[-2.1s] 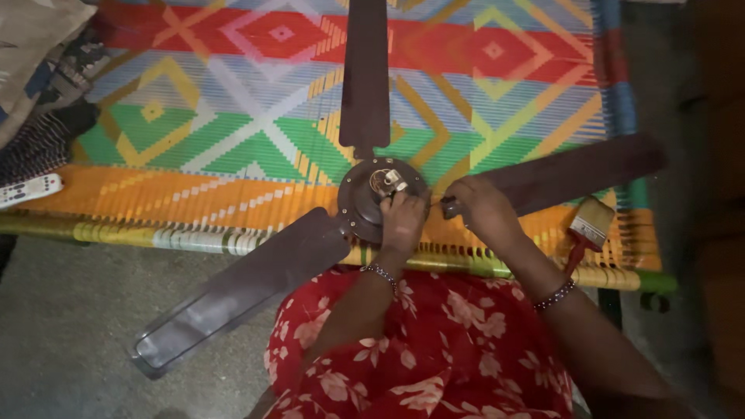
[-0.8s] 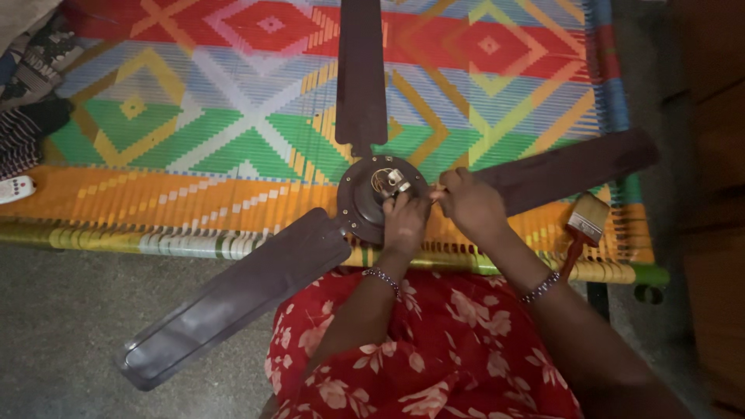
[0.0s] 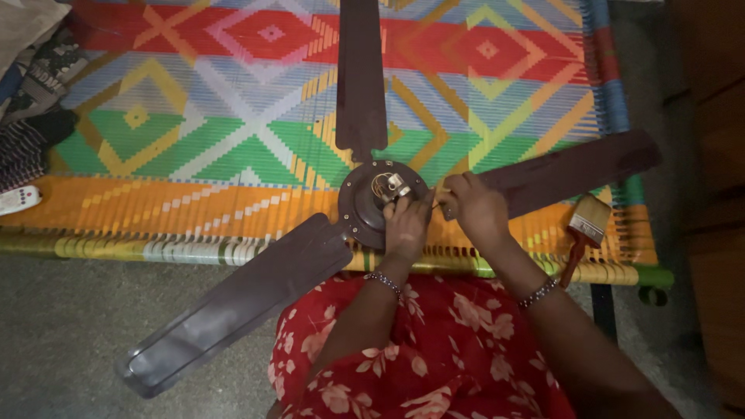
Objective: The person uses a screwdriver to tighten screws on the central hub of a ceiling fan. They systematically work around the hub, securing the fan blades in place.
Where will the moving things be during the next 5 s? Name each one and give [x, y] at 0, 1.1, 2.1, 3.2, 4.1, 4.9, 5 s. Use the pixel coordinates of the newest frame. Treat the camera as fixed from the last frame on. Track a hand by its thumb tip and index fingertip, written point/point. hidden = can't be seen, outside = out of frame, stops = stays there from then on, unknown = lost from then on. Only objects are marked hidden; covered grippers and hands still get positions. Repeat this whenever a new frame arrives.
left hand: [421, 216]/[430, 188] [407, 245]/[412, 227] [412, 249]/[416, 226] stops
right hand: [442, 196]/[448, 185] [461, 203]/[448, 183] [440, 185]/[449, 179] [443, 187]/[443, 169] [445, 197]/[445, 179] [443, 183]/[451, 179] [449, 183]/[455, 180]

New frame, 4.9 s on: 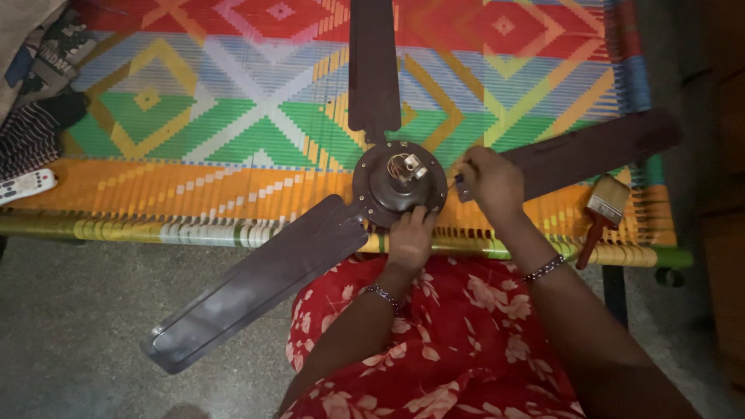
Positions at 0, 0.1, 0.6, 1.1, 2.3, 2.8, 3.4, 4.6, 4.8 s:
right hand: [459, 165]/[467, 160] [465, 165]/[471, 162] [457, 161]/[467, 159] [457, 171]/[461, 157] [461, 181]/[466, 162] [460, 171]/[472, 165] [461, 166]/[475, 158] [466, 179]/[469, 167] [468, 164]/[477, 151]

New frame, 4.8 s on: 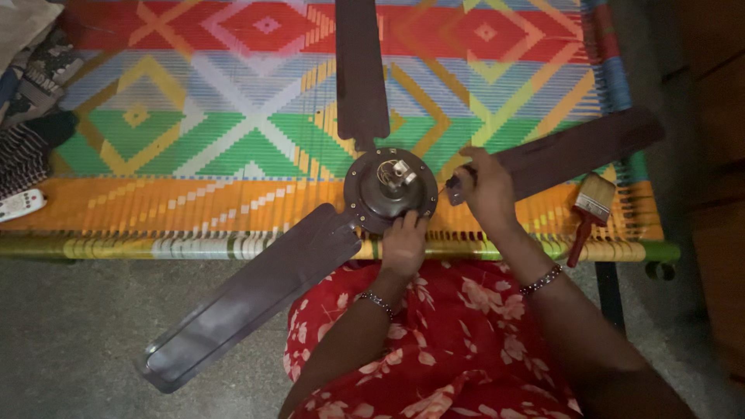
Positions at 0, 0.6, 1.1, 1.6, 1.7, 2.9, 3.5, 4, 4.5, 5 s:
round dark brown fan motor hub: [390, 191] [391, 190] [392, 190] [392, 190] [392, 190] [399, 188] [399, 188] [400, 188] [405, 192] [447, 199]
dark brown fan blade: [251, 296] [251, 296] [251, 296] [251, 296] [251, 296] [260, 285] [265, 288] [262, 287] [238, 289] [271, 252]
dark-handled screwdriver: [449, 183] [449, 183] [445, 189] [452, 186] [453, 185] [458, 191] [496, 213] [461, 225] [464, 223] [508, 242]
left hand: [420, 236]/[424, 216] [419, 238]/[423, 215] [421, 236]/[424, 217] [417, 240]/[424, 216] [418, 240]/[425, 215] [369, 207]/[365, 193] [291, 224]/[280, 217] [308, 211]/[308, 214] [313, 208]/[312, 209] [352, 196]/[353, 198]
right hand: [457, 169]/[465, 157] [455, 172]/[461, 158] [446, 188]/[455, 182] [464, 166]/[472, 174] [459, 174]/[469, 175] [458, 190]/[462, 188] [498, 183]/[495, 181] [450, 191]/[447, 192] [451, 183]/[448, 194] [496, 198]/[490, 211]

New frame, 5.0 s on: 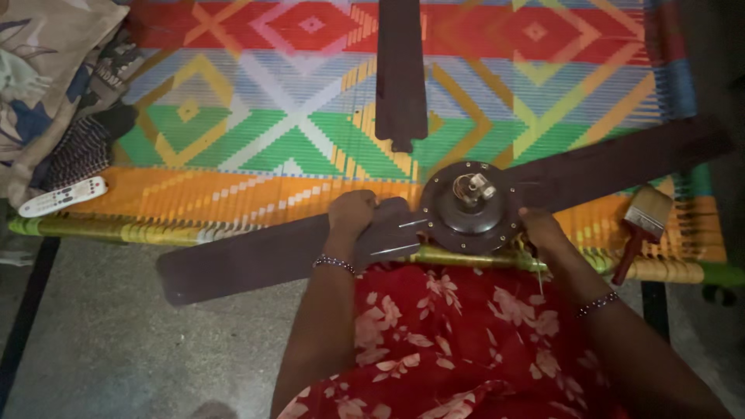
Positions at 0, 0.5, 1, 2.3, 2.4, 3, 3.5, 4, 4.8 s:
dark brown fan blade: [291, 250] [307, 247] [301, 256] stops
dark-handled screwdriver: [534, 255] [569, 204] [487, 191] [440, 193] [440, 193] [439, 190] [428, 197] stops
left hand: [374, 199]/[374, 201] [382, 200]/[381, 201] [391, 202]/[394, 192] [423, 213]/[426, 207] [423, 212]/[426, 207] [421, 213]/[423, 206] [414, 212]/[423, 204] stops
right hand: [523, 208]/[516, 221] [555, 206]/[555, 181] [475, 199]/[473, 170] [446, 195]/[439, 173] [442, 195]/[436, 172] [422, 191]/[449, 182] [427, 206]/[425, 192] [428, 191]/[439, 176] [426, 190]/[441, 178]

